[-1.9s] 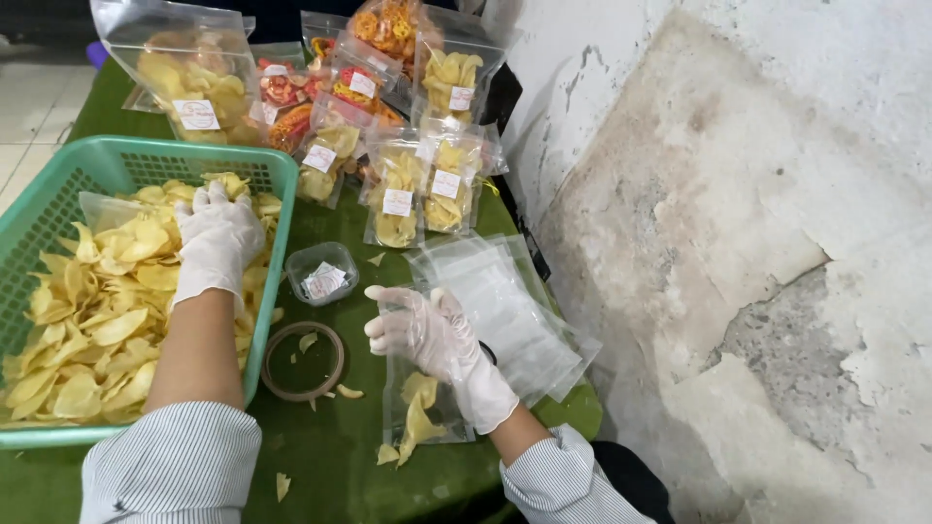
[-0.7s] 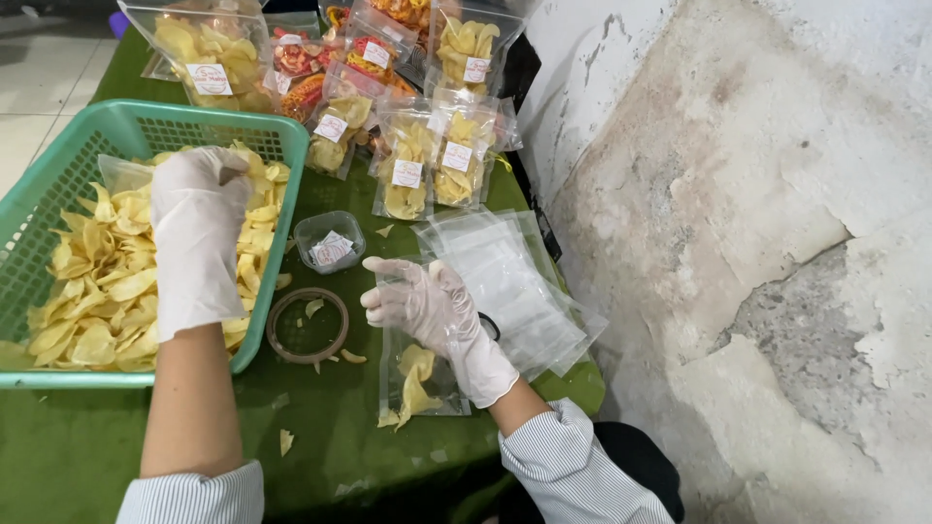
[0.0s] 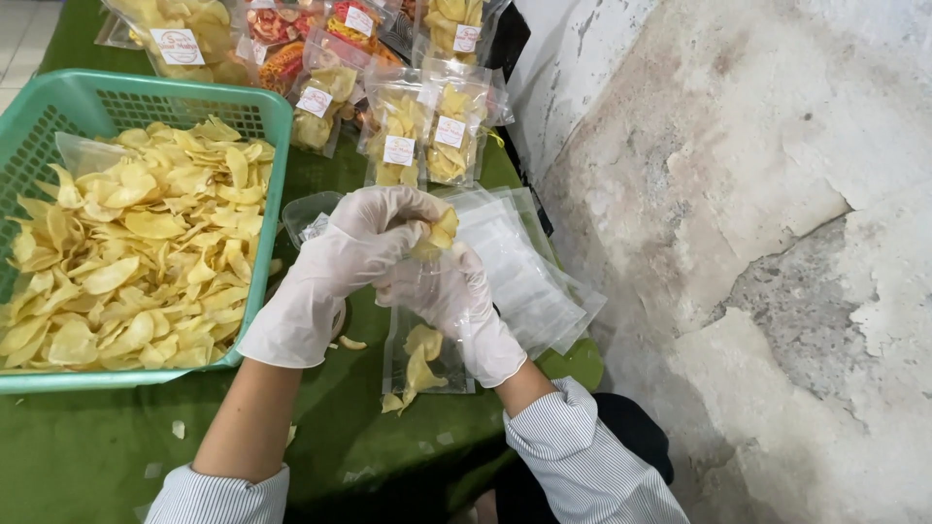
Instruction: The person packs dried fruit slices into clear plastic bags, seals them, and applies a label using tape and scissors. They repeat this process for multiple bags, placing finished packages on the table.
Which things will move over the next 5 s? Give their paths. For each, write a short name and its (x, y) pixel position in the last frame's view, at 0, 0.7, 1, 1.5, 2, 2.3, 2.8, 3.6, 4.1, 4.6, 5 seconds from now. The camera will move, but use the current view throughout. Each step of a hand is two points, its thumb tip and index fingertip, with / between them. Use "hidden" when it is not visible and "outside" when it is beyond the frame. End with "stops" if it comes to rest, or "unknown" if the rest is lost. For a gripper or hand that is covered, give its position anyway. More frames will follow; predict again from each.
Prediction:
clear plastic bag with a few yellow slices: (428, 323) (414, 311) (424, 296) (393, 268) (415, 297) (437, 310) (433, 296) stops
yellow dried fruit slice: hidden hidden hidden hidden hidden hidden hidden hidden hidden (336, 177) (428, 208)
left hand: (424, 225)/(442, 214) (437, 257)/(436, 246) (438, 236)/(442, 215) (405, 195)/(410, 181) (411, 213)/(412, 202) (434, 244)/(439, 240) (424, 211)/(416, 215) (225, 250)/(249, 238) (229, 233)/(234, 238) (323, 189)/(329, 185) (416, 214)/(423, 205)
right hand: (447, 247)/(391, 239) (426, 268)/(408, 270) (426, 270)/(416, 268) (387, 309)/(374, 278) (452, 263)/(404, 270) (472, 250)/(429, 249) (480, 235)/(422, 221) (486, 233)/(406, 220) (488, 234)/(407, 218) (476, 235)/(397, 224) (473, 239)/(413, 229)

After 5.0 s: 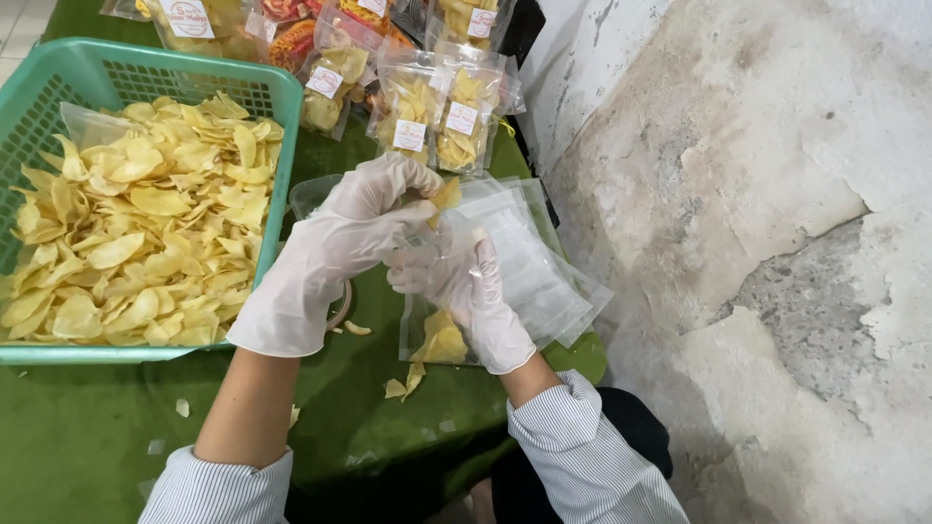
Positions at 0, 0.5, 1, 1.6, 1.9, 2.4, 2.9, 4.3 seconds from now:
yellow dried fruit slice: (443, 198) (432, 297) stops
left hand: (431, 204)/(438, 195) (429, 209)/(443, 201) (255, 174)/(247, 168) (250, 268)/(234, 257) (238, 244)/(222, 241) (242, 241)/(250, 246) (248, 253)/(263, 236) (433, 205)/(449, 189)

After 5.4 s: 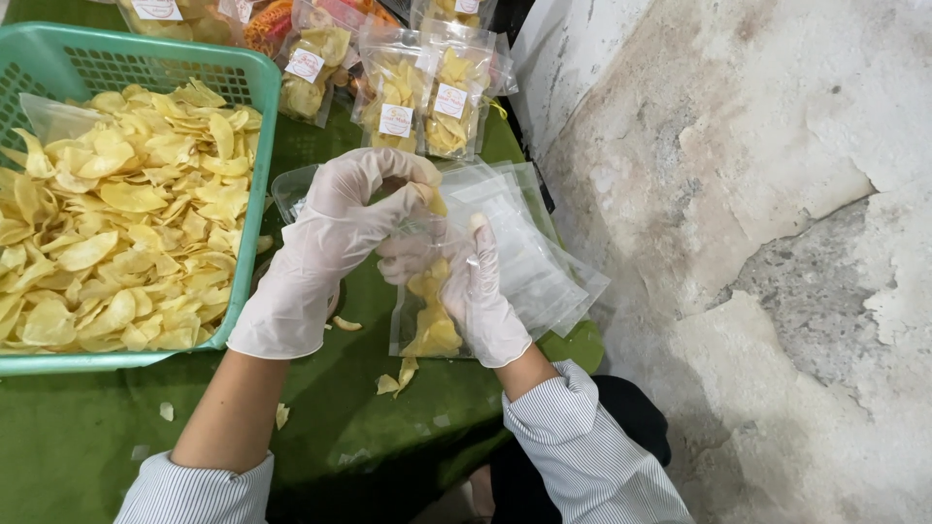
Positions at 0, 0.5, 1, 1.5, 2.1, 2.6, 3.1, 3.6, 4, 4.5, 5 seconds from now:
clear plastic bag with a few yellow slices: (434, 279) (434, 278) (406, 267) (392, 266) (396, 273) (385, 260) (411, 299) (428, 261) stops
yellow dried fruit slice: (434, 204) (421, 227) hidden hidden hidden hidden hidden hidden hidden hidden hidden
left hand: (440, 197)/(441, 183) (437, 215)/(440, 198) (427, 195)/(421, 194) (419, 187)/(403, 189) (422, 192)/(414, 189) (402, 165)/(389, 172) (436, 201)/(433, 205) (419, 189)/(408, 167) (147, 202)/(126, 211) (176, 269)/(140, 218) (152, 217)/(146, 219)
right hand: (486, 207)/(415, 201) (488, 214)/(431, 202) (446, 236)/(424, 216) (394, 254)/(391, 235) (394, 279)/(398, 225) (381, 267)/(372, 256) (473, 227)/(422, 222) (493, 206)/(430, 201) (490, 203)/(403, 184) stops

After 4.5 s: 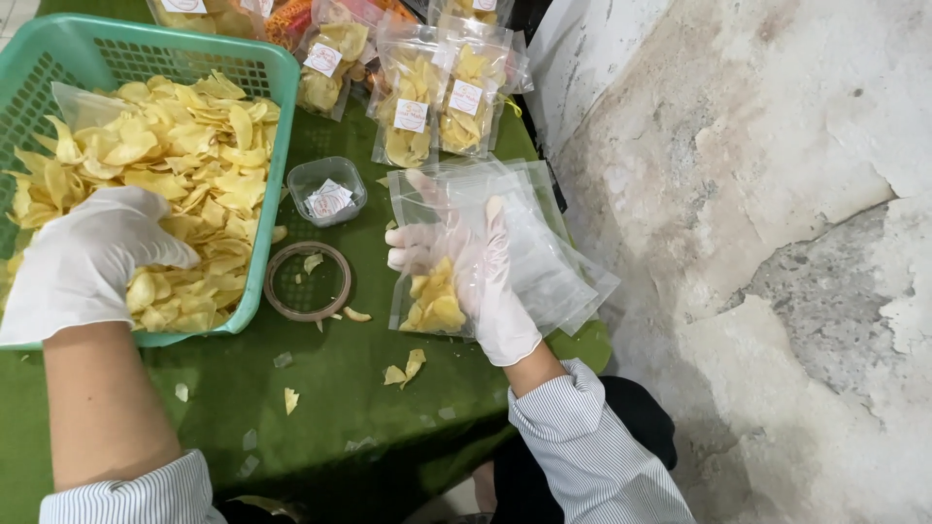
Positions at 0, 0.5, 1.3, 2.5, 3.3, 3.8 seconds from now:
clear plastic bag with a few yellow slices: (437, 253) (436, 254) (435, 255) (430, 258) (432, 257) (407, 263)
pinch of yellow dried fruit slices: hidden hidden (188, 188) (436, 197) (428, 243) hidden
left hand: (194, 257)/(160, 208) (172, 206)/(166, 209) (177, 175)/(178, 174) (430, 162)/(432, 159) (432, 169)/(411, 210) (429, 181)/(417, 179)
right hand: (499, 201)/(413, 179) (499, 201)/(413, 180) (496, 203)/(410, 182) (486, 201)/(399, 196) (496, 212)/(418, 210) (441, 234)/(429, 218)

